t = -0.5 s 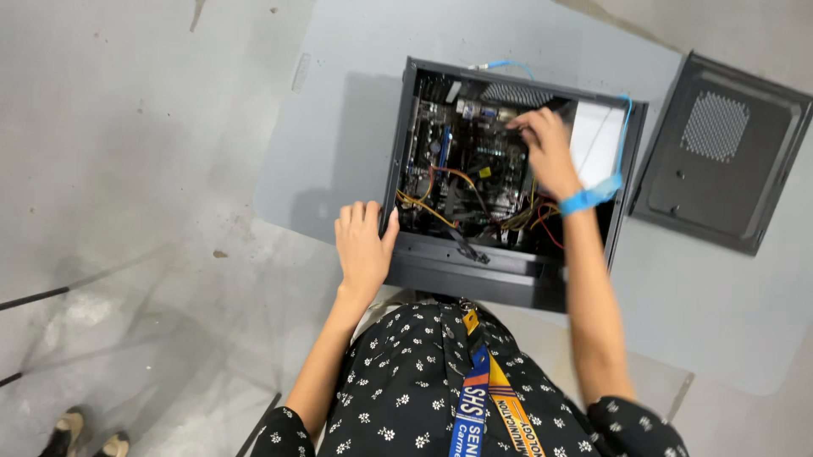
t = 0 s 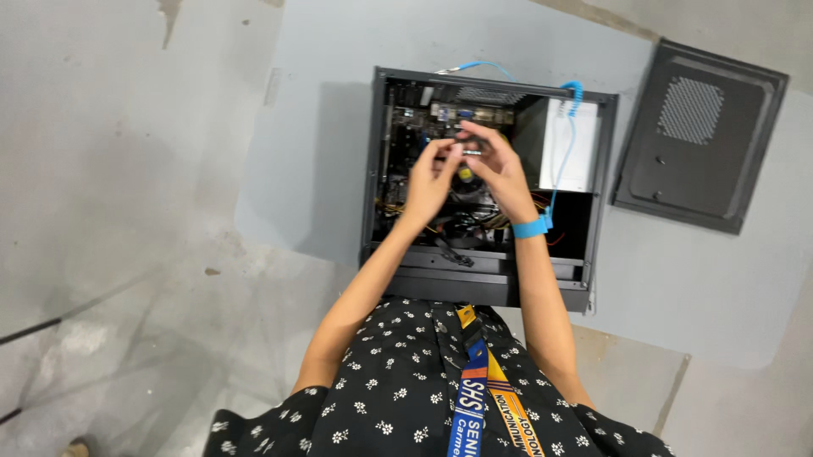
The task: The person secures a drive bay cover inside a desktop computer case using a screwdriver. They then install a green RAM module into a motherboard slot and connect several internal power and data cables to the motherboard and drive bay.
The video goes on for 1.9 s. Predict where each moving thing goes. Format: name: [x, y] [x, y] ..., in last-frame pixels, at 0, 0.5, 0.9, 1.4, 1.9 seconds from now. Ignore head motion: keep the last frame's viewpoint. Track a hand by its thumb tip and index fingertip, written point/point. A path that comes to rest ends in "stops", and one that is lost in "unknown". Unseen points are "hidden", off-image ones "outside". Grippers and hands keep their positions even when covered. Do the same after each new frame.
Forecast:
left hand: [464, 150]/[462, 143] [448, 146]/[453, 149] [460, 151]/[453, 146] [453, 147]/[461, 147] [451, 146]/[464, 143]
right hand: [465, 165]/[467, 129] [452, 176]/[452, 143] [456, 167]/[460, 151] [465, 162]/[465, 141] [464, 162]/[482, 136]

